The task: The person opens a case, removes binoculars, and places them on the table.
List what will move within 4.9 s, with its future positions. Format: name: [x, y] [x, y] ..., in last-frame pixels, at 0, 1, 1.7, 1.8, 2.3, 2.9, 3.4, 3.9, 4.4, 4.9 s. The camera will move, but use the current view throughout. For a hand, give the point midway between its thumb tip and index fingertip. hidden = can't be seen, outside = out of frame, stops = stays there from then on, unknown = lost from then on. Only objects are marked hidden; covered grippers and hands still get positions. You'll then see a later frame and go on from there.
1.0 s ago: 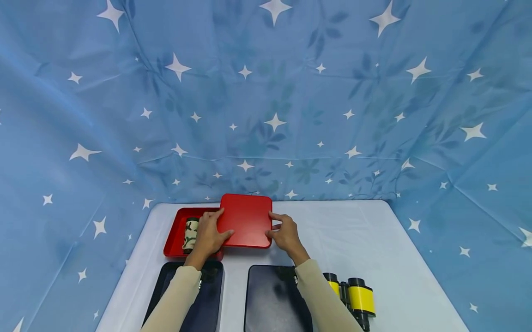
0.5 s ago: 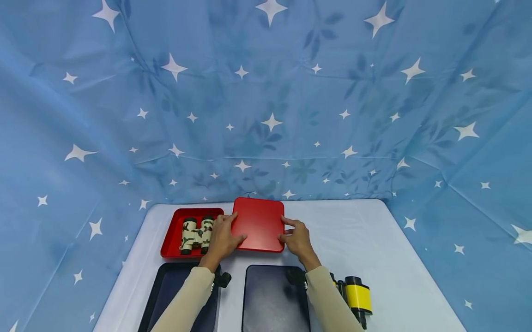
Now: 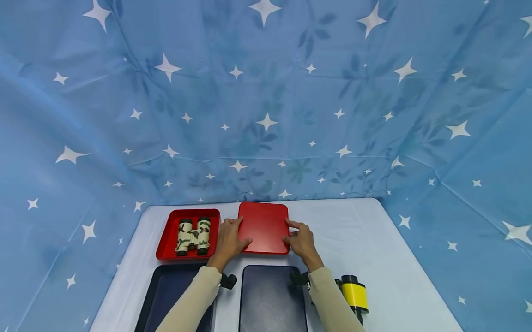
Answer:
left hand: [250, 228] [250, 236] [250, 233] [250, 230] [236, 226] [212, 225] [197, 229] [193, 234] [193, 237] [192, 239]
right hand: [288, 230] [286, 234] [280, 226] [275, 223] [250, 214] [226, 216] [210, 222] [202, 229] [199, 235] [200, 235]

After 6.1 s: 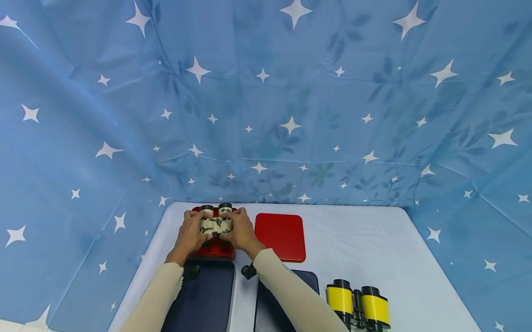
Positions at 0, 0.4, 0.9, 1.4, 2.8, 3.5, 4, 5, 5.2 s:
camouflage binoculars: [216, 225] [225, 223] [239, 222] [251, 221] [289, 227] [307, 230] [320, 233] [328, 239] [329, 240]
left hand: [214, 226] [223, 225] [238, 223] [251, 222] [289, 227] [307, 230] [320, 233] [330, 238] [331, 239]
right hand: [223, 226] [233, 223] [246, 223] [259, 223] [298, 229] [317, 233] [331, 236] [340, 242] [341, 243]

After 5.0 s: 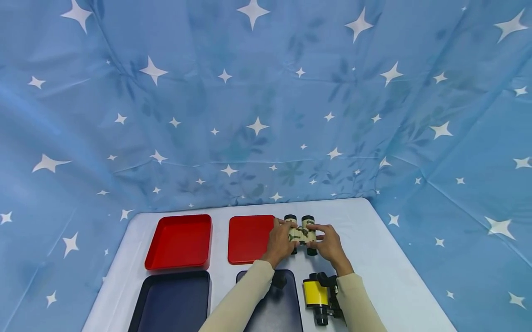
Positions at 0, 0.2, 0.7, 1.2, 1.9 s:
left hand: [303, 234] [303, 235] [304, 236] [303, 236] [289, 228]

